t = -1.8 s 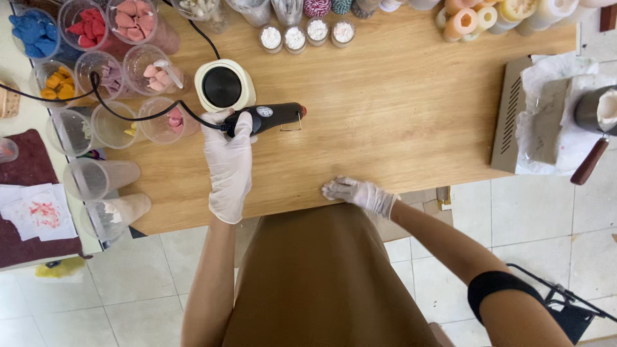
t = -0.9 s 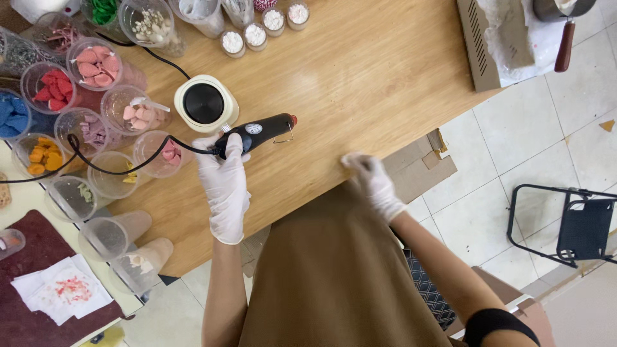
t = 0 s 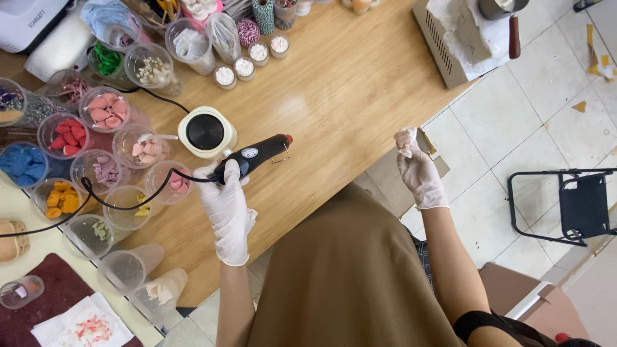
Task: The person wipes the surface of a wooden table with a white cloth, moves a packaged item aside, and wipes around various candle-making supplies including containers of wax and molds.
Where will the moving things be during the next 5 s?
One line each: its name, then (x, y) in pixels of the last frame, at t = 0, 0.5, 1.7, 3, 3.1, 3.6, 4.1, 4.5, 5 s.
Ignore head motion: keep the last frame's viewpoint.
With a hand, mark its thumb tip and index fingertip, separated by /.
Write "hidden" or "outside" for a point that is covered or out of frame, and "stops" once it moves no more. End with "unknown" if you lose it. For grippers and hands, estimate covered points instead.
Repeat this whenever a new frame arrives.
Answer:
black corded heat gun: (254, 157) (250, 148) (266, 128) (266, 132) (268, 127) (281, 111) (294, 111) (301, 104) (305, 98)
crumpled white wiping cloth: (406, 141) (383, 122) (388, 95) (382, 114) (382, 112) (386, 104) (393, 101) (398, 103) (405, 107)
left hand: (229, 162)/(220, 164) (228, 155)/(217, 156) (241, 135)/(232, 139) (241, 136)/(229, 138) (247, 129)/(234, 132) (264, 110)/(251, 114) (273, 108)/(262, 112) (281, 101)/(269, 106) (285, 95)/(275, 99)
right hand: (409, 148)/(405, 133) (385, 123)/(376, 117) (398, 89)/(387, 88) (388, 111)/(388, 106) (390, 109)/(390, 104) (393, 105)/(398, 101) (399, 99)/(399, 93) (403, 102)/(404, 96) (410, 106)/(411, 101)

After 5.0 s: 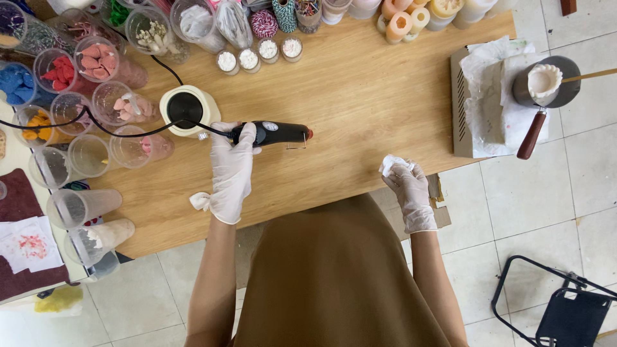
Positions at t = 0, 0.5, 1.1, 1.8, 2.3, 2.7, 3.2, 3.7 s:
black corded heat gun: (271, 133) (271, 135) (274, 139) (276, 150) (280, 155) (282, 155) (267, 153) (264, 157)
crumpled white wiping cloth: (392, 165) (392, 164) (388, 160) (388, 164) (389, 166) (389, 168) (362, 176) (296, 192)
left hand: (249, 125)/(241, 125) (252, 127)/(242, 127) (254, 131)/(244, 131) (260, 138)/(250, 139) (263, 142)/(253, 142) (263, 143)/(253, 143) (249, 140)/(240, 143) (242, 147)/(233, 148)
right hand: (397, 166)/(401, 161) (397, 166)/(399, 159) (393, 162)/(396, 155) (393, 165)/(395, 158) (395, 166)/(396, 160) (394, 168)/(395, 162) (362, 174)/(360, 159) (264, 206)/(284, 166)

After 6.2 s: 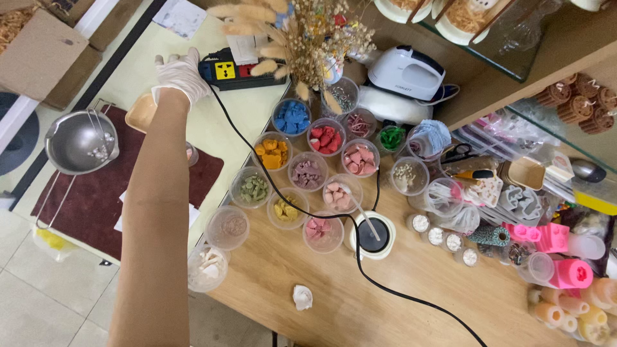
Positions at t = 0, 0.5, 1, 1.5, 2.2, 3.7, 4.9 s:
black corded heat gun: hidden outside outside outside outside (488, 318) (462, 343)
crumpled white wiping cloth: hidden hidden hidden hidden (501, 324) (497, 288) (451, 293)
left hand: (216, 92)/(194, 54) (230, 144)/(205, 122) (288, 251)/(278, 236) outside outside (497, 329)/(491, 306) outside/(466, 329)

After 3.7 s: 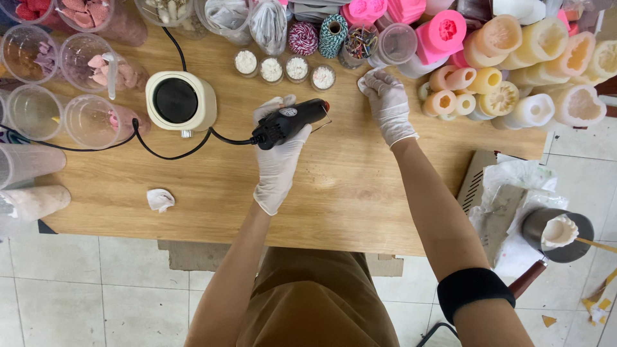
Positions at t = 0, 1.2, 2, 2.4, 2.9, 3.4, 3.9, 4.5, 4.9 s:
black corded heat gun: (289, 121) (224, 165) (201, 191) (213, 195) (222, 196) (224, 200) (228, 205) (181, 224) (219, 243)
crumpled white wiping cloth: (366, 82) (311, 115) (261, 172) (317, 142) (308, 219) (314, 210) (310, 184) (335, 218) (376, 231)
left hand: (310, 128)/(282, 104) (247, 167)/(215, 148) (226, 191)/(187, 176) (237, 197)/(200, 181) (245, 200)/(211, 181) (250, 202)/(217, 188) (255, 207)/(220, 194) (214, 219)/(160, 212) (251, 243)/(203, 228)
right hand: (363, 89)/(367, 78) (311, 135)/(301, 125) (272, 187)/(254, 177) (325, 155)/(313, 146) (317, 231)/(304, 223) (329, 221)/(309, 215) (313, 190)/(303, 182) (337, 224)/(334, 216) (376, 235)/(373, 228)

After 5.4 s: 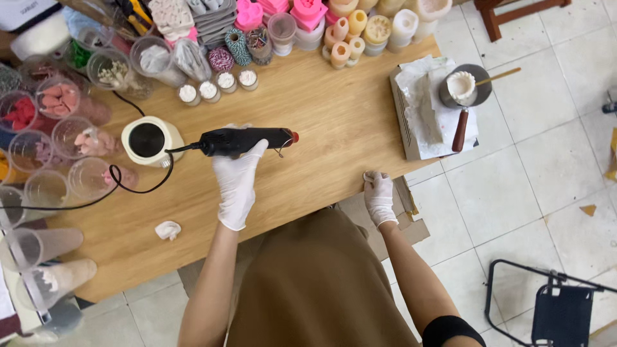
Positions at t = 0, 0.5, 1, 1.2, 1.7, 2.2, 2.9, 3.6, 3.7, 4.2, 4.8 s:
black corded heat gun: (247, 141) (222, 116) (231, 112) (241, 114) (256, 134) (232, 171) (178, 193) (172, 188) (169, 182) (203, 133) (220, 104)
crumpled white wiping cloth: (368, 178) (346, 188) (383, 185) (415, 182) hidden hidden hidden hidden hidden (396, 180) (368, 161)
small wax saucepan with wooden handle: (465, 87) (465, 87) (465, 87) (465, 87) (461, 87) (336, 58) (142, 128) (136, 130) stops
left hand: (264, 145)/(239, 127) (238, 120)/(215, 102) (247, 113)/(231, 104) (256, 116)/(241, 106) (272, 136)/(250, 120) (250, 174)/(231, 163) (197, 196)/(173, 183) (191, 192)/(166, 176) (190, 184)/(162, 171) (215, 131)/(199, 125) (233, 101)/(216, 99)
right hand: (369, 179)/(370, 174) (341, 186)/(349, 182) (381, 183)/(380, 181) (420, 187)/(417, 177) (441, 133)/(458, 137) (357, 105)/(366, 103) (175, 131)/(188, 127) (199, 107)/(205, 113) (243, 121)/(243, 124) (402, 158)/(393, 161) (366, 156)/(369, 152)

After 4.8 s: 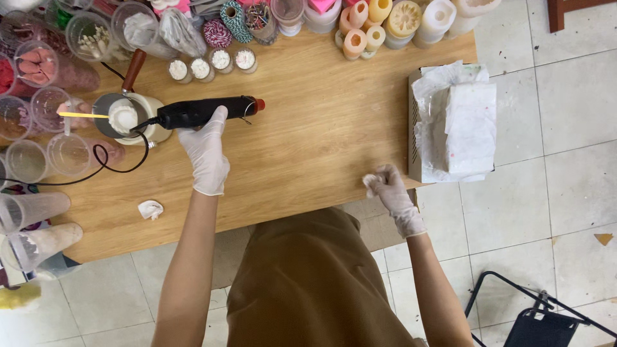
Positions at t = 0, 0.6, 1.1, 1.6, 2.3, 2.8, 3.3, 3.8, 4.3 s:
black corded heat gun: (207, 112) (214, 111) (207, 106) (202, 109) (200, 113) (210, 121) (210, 126) (213, 132) (213, 137)
crumpled white wiping cloth: (371, 182) (321, 43) (358, 186) (299, 60) (354, 186) (348, 198) (350, 138) (357, 173) (374, 223)
left hand: (223, 110)/(203, 104) (232, 114)/(204, 97) (227, 111)/(199, 91) (222, 114)/(191, 94) (221, 118)/(191, 98) (231, 128)/(200, 105) (231, 133)/(202, 110) (232, 138)/(204, 115) (232, 144)/(205, 119)
right hand: (370, 177)/(375, 173) (323, 46)/(318, 36) (369, 190)/(352, 186) (296, 70)/(291, 64) (359, 191)/(351, 189) (350, 201)/(345, 199) (351, 150)/(346, 145) (359, 183)/(358, 178) (366, 227)/(363, 223)

